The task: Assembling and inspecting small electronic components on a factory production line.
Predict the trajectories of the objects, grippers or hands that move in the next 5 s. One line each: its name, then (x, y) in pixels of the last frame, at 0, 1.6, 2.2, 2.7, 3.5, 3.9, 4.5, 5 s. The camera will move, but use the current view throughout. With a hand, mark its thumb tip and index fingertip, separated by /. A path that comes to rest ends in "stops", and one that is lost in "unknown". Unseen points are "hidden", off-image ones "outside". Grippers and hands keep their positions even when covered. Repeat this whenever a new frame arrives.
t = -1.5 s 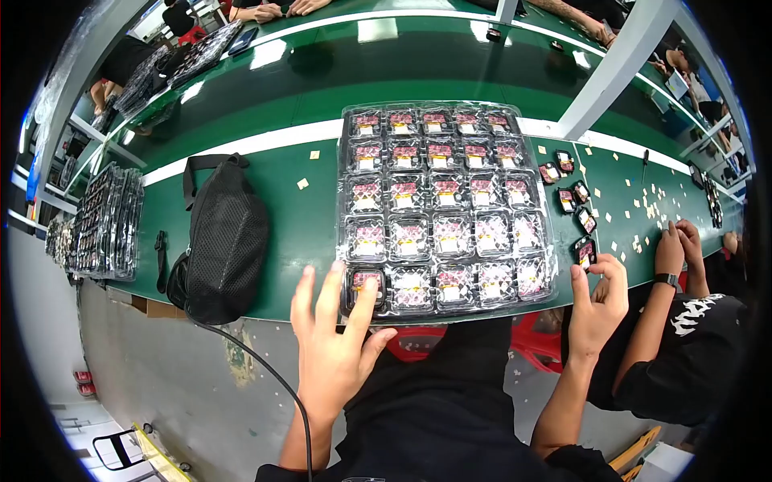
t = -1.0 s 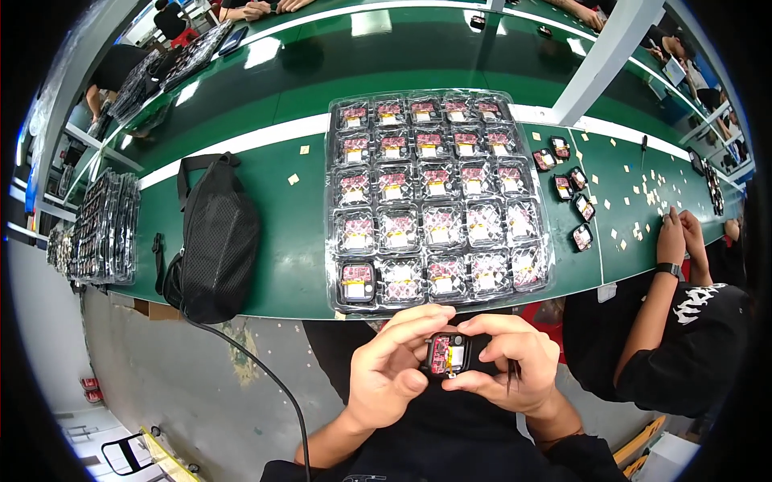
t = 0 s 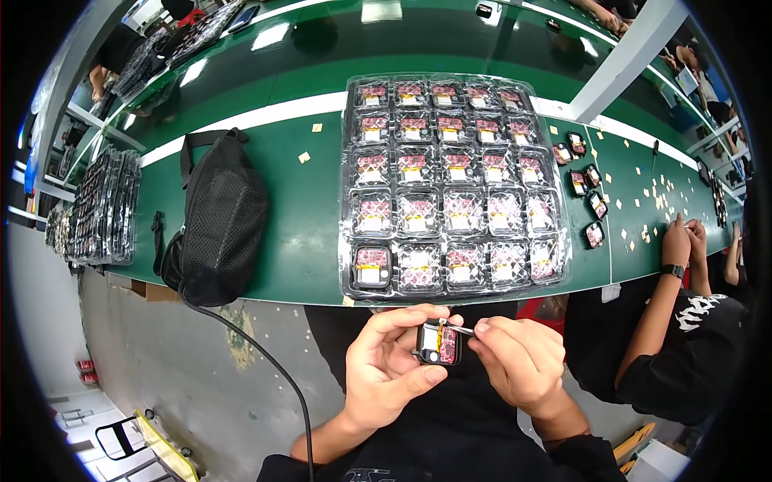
metal tweezers: (464, 330) (462, 324) (462, 322) (589, 258) (579, 267) (591, 277) (515, 383) (477, 327)
black module with red circuit board: (439, 343) (447, 338) (450, 333) (420, 290) (422, 273) (421, 266) stops
black module with red circuit board: (595, 235) (595, 235) (595, 235) (595, 235) (579, 248) (590, 253) (479, 348) (454, 338)
left hand: (442, 374)/(422, 314) (452, 367)/(436, 306) (453, 362)/(439, 303) (432, 306)/(415, 292) (427, 302)/(418, 294) (440, 303)/(427, 284) (478, 379)/(476, 305) (462, 378)/(446, 309)
right hand: (471, 339)/(479, 323) (471, 328)/(477, 318) (470, 328)/(477, 316) (587, 268)/(594, 253) (571, 259)/(585, 259) (577, 266)/(592, 262) (462, 396)/(501, 340) (480, 334)/(490, 319)

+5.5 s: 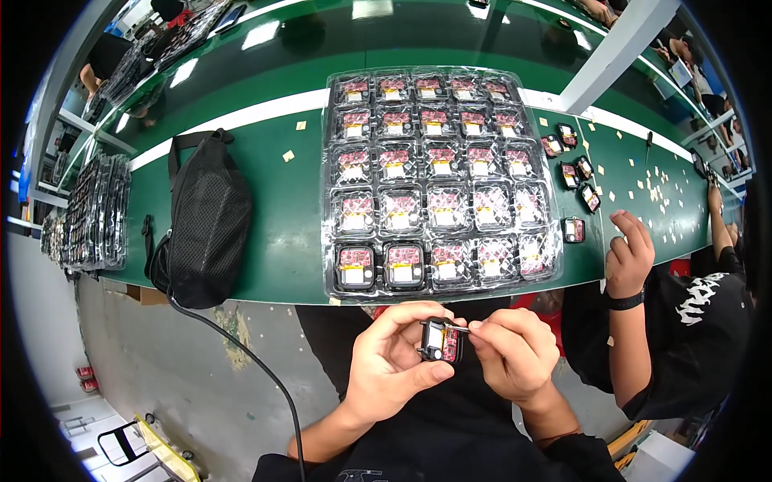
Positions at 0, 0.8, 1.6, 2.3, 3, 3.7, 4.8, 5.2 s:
metal tweezers: (462, 329) (462, 326) hidden hidden hidden (513, 319) (468, 324) (464, 325)
black module with red circuit board: (442, 341) (453, 341) (454, 272) (451, 261) stops
black module with red circuit board: (573, 230) (573, 230) (572, 230) (569, 236) (552, 281) (456, 347) (447, 341) (445, 338)
left hand: (451, 377)/(438, 309) (464, 372)/(445, 310) (472, 292)/(460, 276) (453, 310)/(458, 266) (499, 372)/(489, 300) (446, 381)/(460, 306) (463, 378)/(441, 309) (461, 372)/(437, 303)
right hand: (469, 332)/(474, 323) (475, 330)/(478, 320) (562, 241)/(578, 226) (563, 245)/(574, 228) (533, 306)/(581, 266) (486, 344)/(504, 303) (483, 332)/(484, 319) (479, 333)/(478, 319)

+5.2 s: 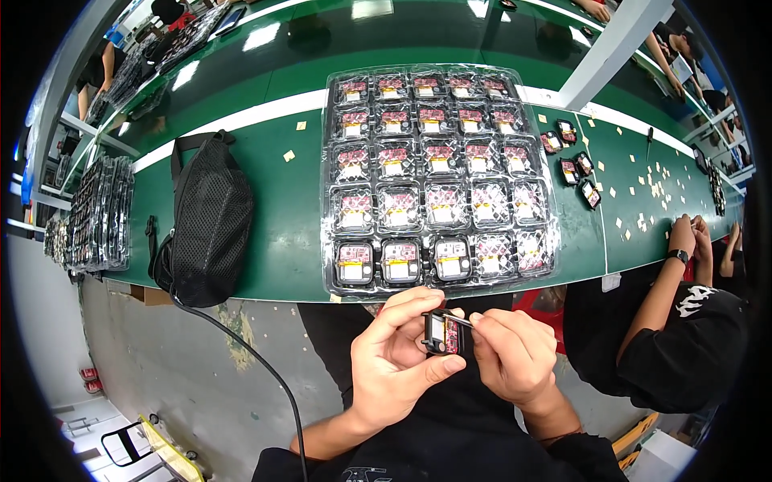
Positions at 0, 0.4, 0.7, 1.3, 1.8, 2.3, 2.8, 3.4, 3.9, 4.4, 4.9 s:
metal tweezers: (463, 322) (488, 330) (524, 325) (529, 287) (524, 298) (519, 309) (512, 321) (484, 313) (483, 314) (477, 312) (472, 311)
black module with red circuit board: (444, 334) (455, 350) (483, 355) (497, 254) stops
black module with red circuit board: (590, 193) (590, 193) (590, 193) (590, 193) (589, 197) (585, 241) (476, 323) (465, 328) (461, 328) (458, 326) (452, 323)
left hand: (460, 368)/(436, 299) (468, 388)/(451, 316) (488, 385)/(480, 321) (489, 290)/(495, 260) (489, 283)/(491, 258) (516, 344)/(507, 289) (478, 365)/(471, 284) (475, 367)/(462, 287) (474, 362)/(460, 287) (470, 355)/(456, 281) (463, 347)/(453, 278)
right hand: (479, 330)/(477, 315) (482, 338)/(485, 318) (496, 347)/(497, 313) (509, 279)/(522, 268) (587, 214)/(597, 207) (571, 266)/(601, 245) (482, 345)/(509, 303) (495, 320)/(502, 311) (489, 320)/(497, 308) (489, 317)/(496, 305) (484, 317)/(490, 306)

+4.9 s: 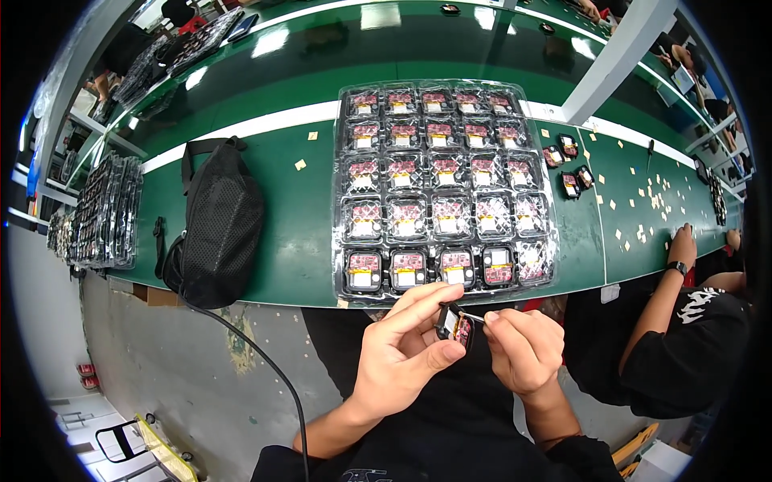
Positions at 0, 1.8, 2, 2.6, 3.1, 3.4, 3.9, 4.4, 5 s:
metal tweezers: (475, 318) (471, 319) (492, 322) (568, 275) (540, 262) (575, 239) (569, 225) (480, 398) (485, 351)
black module with red circuit board: (456, 328) (457, 334) (461, 341) (543, 266) (534, 267) (541, 263) stops
black module with red circuit board: (569, 186) (569, 186) (569, 186) (569, 186) (569, 186) (569, 186) (567, 215) (454, 378) (441, 357)
left hand: (466, 351)/(457, 286) (471, 356)/(457, 292) (471, 367)/(460, 304) (470, 329)/(467, 293) (456, 307)/(458, 286) (454, 306)/(458, 286) (465, 315)/(466, 291) (433, 344)/(469, 338) (414, 364)/(435, 311)
right hand: (486, 324)/(492, 313) (483, 327)/(487, 316) (493, 329)/(499, 316) (552, 265)/(557, 251) (542, 268)/(539, 250) (565, 240)/(566, 223) (562, 223)/(575, 216) (484, 370)/(467, 350) (477, 343)/(489, 287)

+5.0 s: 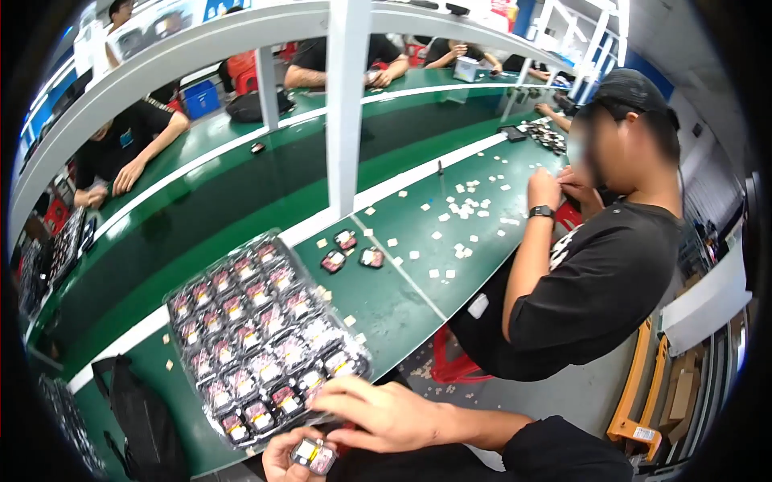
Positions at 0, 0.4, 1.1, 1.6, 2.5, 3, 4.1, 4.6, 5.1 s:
metal tweezers: (345, 438) (337, 417) (330, 418) (331, 415) (329, 413) (388, 318) (355, 351) (362, 341) (360, 341)
black module with red circuit board: (314, 455) (308, 434) (306, 435) (306, 432) (309, 430) (255, 429) (212, 392) (215, 391) (218, 389)
left hand: (297, 467)/(297, 427) (325, 452)/(294, 411) (332, 449)/(297, 412) (335, 447)/(300, 412) (334, 443)/(300, 407) (286, 441)/(242, 415) (225, 390)/(206, 378) (235, 392)/(220, 386) (259, 401)/(226, 383)
right hand: (336, 436)/(314, 398) (350, 417)/(342, 412) (343, 417)/(334, 411) (343, 412)/(338, 408) (346, 411)/(335, 408) (381, 319)/(381, 310) (353, 359)/(351, 347) (360, 351)/(359, 338) (358, 350)/(356, 338)

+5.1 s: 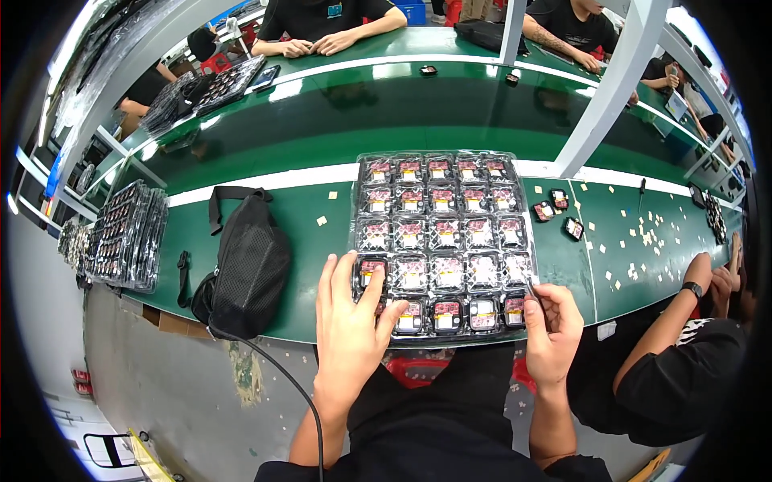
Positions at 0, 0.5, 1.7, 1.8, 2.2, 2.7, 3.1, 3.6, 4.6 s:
metal tweezers: (534, 295) (536, 302) (512, 362) (489, 371) (465, 341) (440, 333) stops
black module with red circuit board: (573, 228) (573, 228) (484, 345) (460, 358) (413, 334) (422, 342) (425, 342) stops
left hand: (400, 305)/(377, 271) (391, 310)/(367, 269) (457, 376)/(451, 316) (453, 382)/(451, 321) (400, 355)/(407, 304) (408, 363)/(418, 312) (414, 362)/(421, 312) (419, 359)/(418, 310) (423, 357)/(420, 307)
right hand: (528, 302)/(533, 290) (528, 296)/(534, 280) (476, 366)/(508, 337) (447, 382)/(481, 350) (434, 370)/(460, 324) (454, 340)/(460, 330) stops

